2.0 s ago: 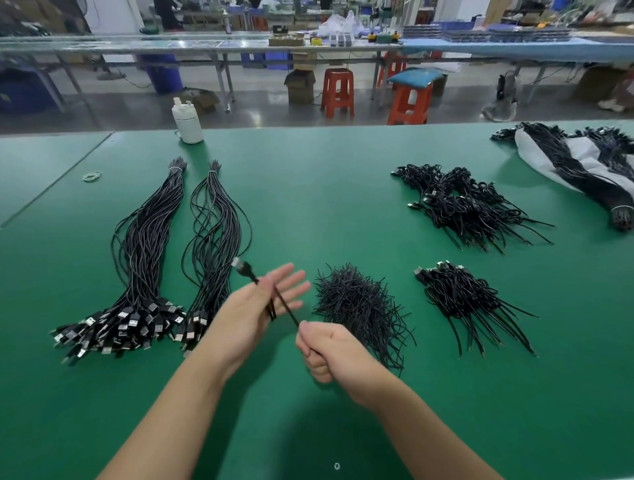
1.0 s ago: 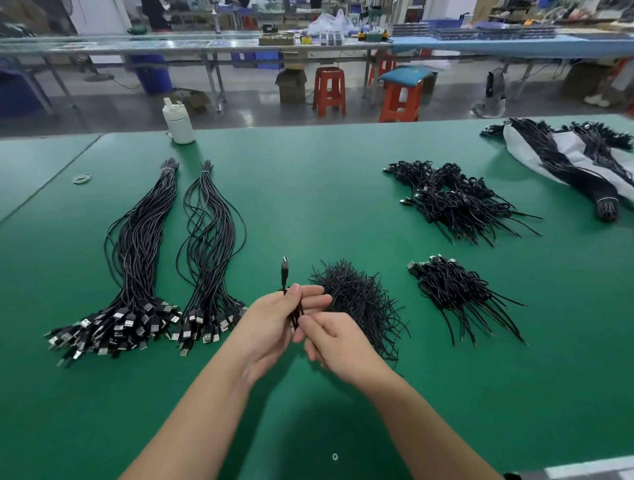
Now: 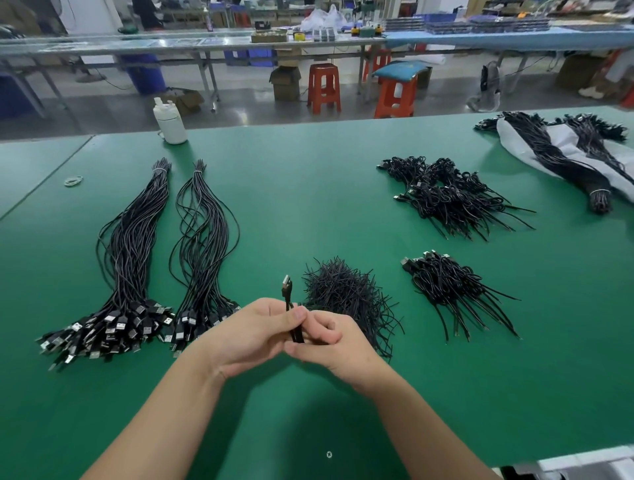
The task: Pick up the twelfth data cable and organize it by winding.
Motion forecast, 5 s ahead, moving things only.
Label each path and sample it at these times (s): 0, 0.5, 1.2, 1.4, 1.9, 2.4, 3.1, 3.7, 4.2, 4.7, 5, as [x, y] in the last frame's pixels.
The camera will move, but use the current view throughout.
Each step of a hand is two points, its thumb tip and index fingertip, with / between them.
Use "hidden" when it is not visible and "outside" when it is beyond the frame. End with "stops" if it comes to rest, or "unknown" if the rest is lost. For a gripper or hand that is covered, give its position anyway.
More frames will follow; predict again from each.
black USB data cable: [295, 325] [303, 330] [289, 305] [292, 312] [296, 313] [323, 303] [378, 293] [372, 299] [333, 310] [331, 308] [329, 306]
black twist tie: hidden hidden hidden hidden hidden hidden hidden [309, 342] [326, 317] stops
left hand: [314, 306]/[330, 330] [319, 323]/[329, 352] [311, 304]/[300, 328] [312, 312]/[291, 305] [308, 317]/[303, 327] [333, 306]/[330, 311] [333, 335]/[323, 331] [304, 337]/[305, 338] [317, 320]/[326, 318] [317, 326]/[328, 321] [319, 319]/[319, 324]
right hand: [286, 348]/[311, 344] [297, 358]/[304, 350] [304, 318]/[307, 324] [307, 324]/[309, 328] [303, 331]/[296, 329] [327, 321]/[325, 336] [378, 300]/[381, 319] [373, 305]/[372, 325] [335, 315]/[337, 336] stops

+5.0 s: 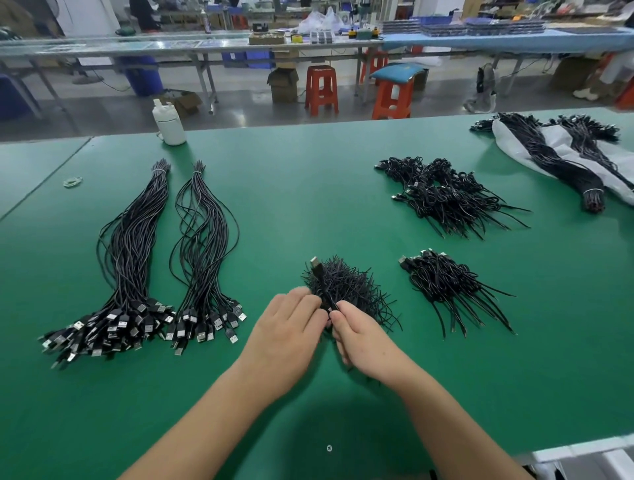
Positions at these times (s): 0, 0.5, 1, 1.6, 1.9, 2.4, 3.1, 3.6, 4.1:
black USB data cable: [329, 302] [315, 320] [303, 341] [307, 346] [308, 349] [309, 332] [322, 310] [317, 299] [329, 317]
black twist tie: [324, 317] [317, 316] [313, 331] [312, 340] [310, 333] [307, 323] [316, 304] [307, 297] hidden
left hand: [319, 315]/[319, 320] [311, 306]/[313, 313] [318, 330]/[309, 340] [311, 335]/[311, 342] [312, 338]/[312, 345] [303, 322]/[303, 328] [310, 305]/[307, 309] [301, 295]/[301, 299] [309, 305]/[314, 306]
right hand: [331, 311]/[340, 331] [319, 317]/[324, 340] [312, 343]/[328, 349] [307, 346]/[328, 353] [307, 350]/[328, 353] [318, 325]/[315, 310] [322, 293]/[316, 285] [319, 305]/[306, 287] [321, 292]/[316, 288]

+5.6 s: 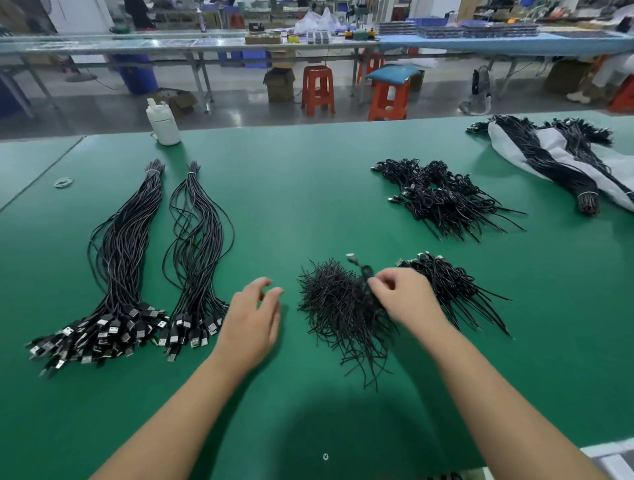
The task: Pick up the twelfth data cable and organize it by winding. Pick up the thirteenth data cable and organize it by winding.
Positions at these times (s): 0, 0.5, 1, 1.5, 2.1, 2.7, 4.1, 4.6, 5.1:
black USB data cable: [369, 281] [402, 281] [405, 275] hidden hidden hidden hidden hidden hidden
black USB data cable: hidden hidden hidden hidden hidden [205, 278] [299, 281] [270, 312] [244, 288]
left hand: [274, 307]/[274, 295] [240, 325]/[239, 316] [245, 324]/[241, 317] [188, 293]/[194, 289] [182, 295]/[182, 297] [200, 291]/[211, 289] [297, 260]/[325, 257] [262, 271]/[277, 295] [224, 267]/[252, 257]
right hand: [370, 279]/[369, 290] [407, 285]/[419, 295] [385, 288]/[391, 303] [391, 294]/[392, 308] [389, 295]/[391, 311] [389, 297]/[391, 312] [310, 285]/[305, 308] [293, 296]/[295, 319] [279, 307]/[281, 334]

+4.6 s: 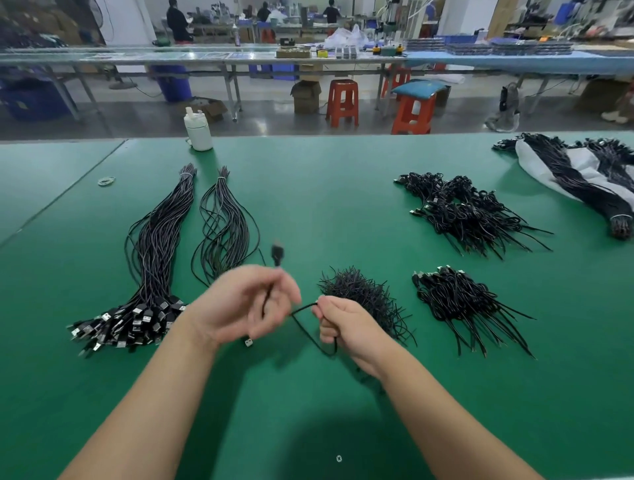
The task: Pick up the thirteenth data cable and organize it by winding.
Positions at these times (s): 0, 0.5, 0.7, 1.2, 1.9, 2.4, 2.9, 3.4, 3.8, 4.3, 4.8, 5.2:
black USB data cable: [295, 311] [271, 288] [258, 285] [277, 308] [285, 308] [273, 284] [289, 293] [304, 305] [313, 299] [320, 292] [323, 289] [332, 285]
left hand: [292, 271]/[305, 294] [253, 266]/[278, 259] [232, 250]/[260, 243] [282, 296]/[298, 300] [293, 306]/[307, 324] [260, 262]/[285, 259] [286, 263]/[296, 273] [310, 284]/[321, 302] [322, 283]/[338, 305] [321, 285]/[324, 304] [337, 291]/[327, 297] [343, 286]/[342, 294]
right hand: [316, 298]/[318, 320] [302, 308]/[303, 333] [296, 319]/[297, 341] [301, 293]/[294, 310] [298, 282]/[302, 305] [296, 292]/[300, 311] [285, 324]/[280, 307] [294, 324]/[298, 312] [303, 321]/[313, 305] [323, 305]/[330, 305] [335, 306]/[333, 304] [341, 299]/[339, 311]

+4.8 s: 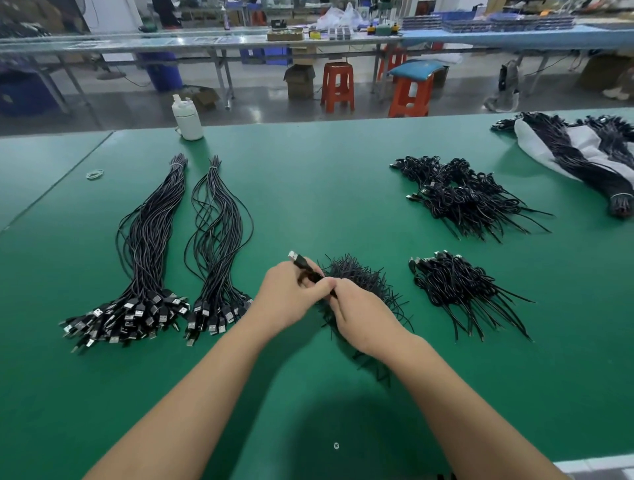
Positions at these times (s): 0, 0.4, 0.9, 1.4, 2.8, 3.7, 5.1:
black USB data cable: [316, 278] [326, 274] [368, 281] [376, 280] [361, 281] [341, 294] [317, 316]
black twist tie: hidden hidden hidden hidden [337, 313] [338, 302] [324, 309]
left hand: [330, 279]/[321, 286] [337, 274]/[336, 283] [359, 325]/[355, 327] [369, 350]/[363, 347] [333, 306]/[336, 306] [332, 302]/[337, 302] [317, 305]/[321, 310]
right hand: [329, 295]/[328, 293] [335, 287]/[334, 299] [368, 280]/[374, 300] [378, 282]/[384, 305] [358, 287]/[358, 304] [342, 294]/[341, 308] [321, 320]/[332, 324]

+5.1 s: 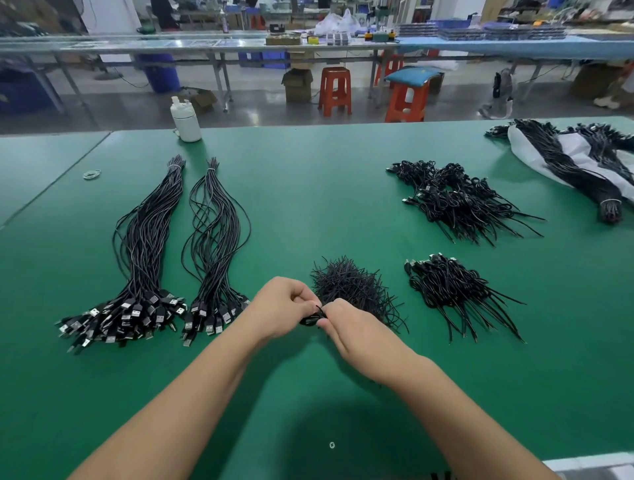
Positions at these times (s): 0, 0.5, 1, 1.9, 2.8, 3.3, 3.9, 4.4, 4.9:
black USB data cable: [314, 317] [306, 331] [308, 342] [327, 299] [326, 307] [329, 292] [332, 298] [336, 308] [336, 294]
black twist tie: [321, 310] [316, 318] [316, 335] [322, 299] [322, 294] [322, 291] [320, 289] [324, 291] [329, 293]
left hand: [314, 306]/[318, 310] [321, 301]/[313, 324] [314, 328]/[312, 333] [314, 298]/[319, 301] [306, 301]/[314, 298] [309, 289]/[313, 293] [308, 287]/[312, 289] [314, 298]/[322, 300] [319, 288]/[319, 293]
right hand: [318, 320]/[328, 324] [315, 328]/[320, 325] [314, 336]/[328, 336] [328, 300]/[322, 305] [326, 288]/[324, 284] [321, 298]/[318, 301] [323, 306]/[316, 284] [332, 290]/[328, 283] [332, 297]/[328, 288]

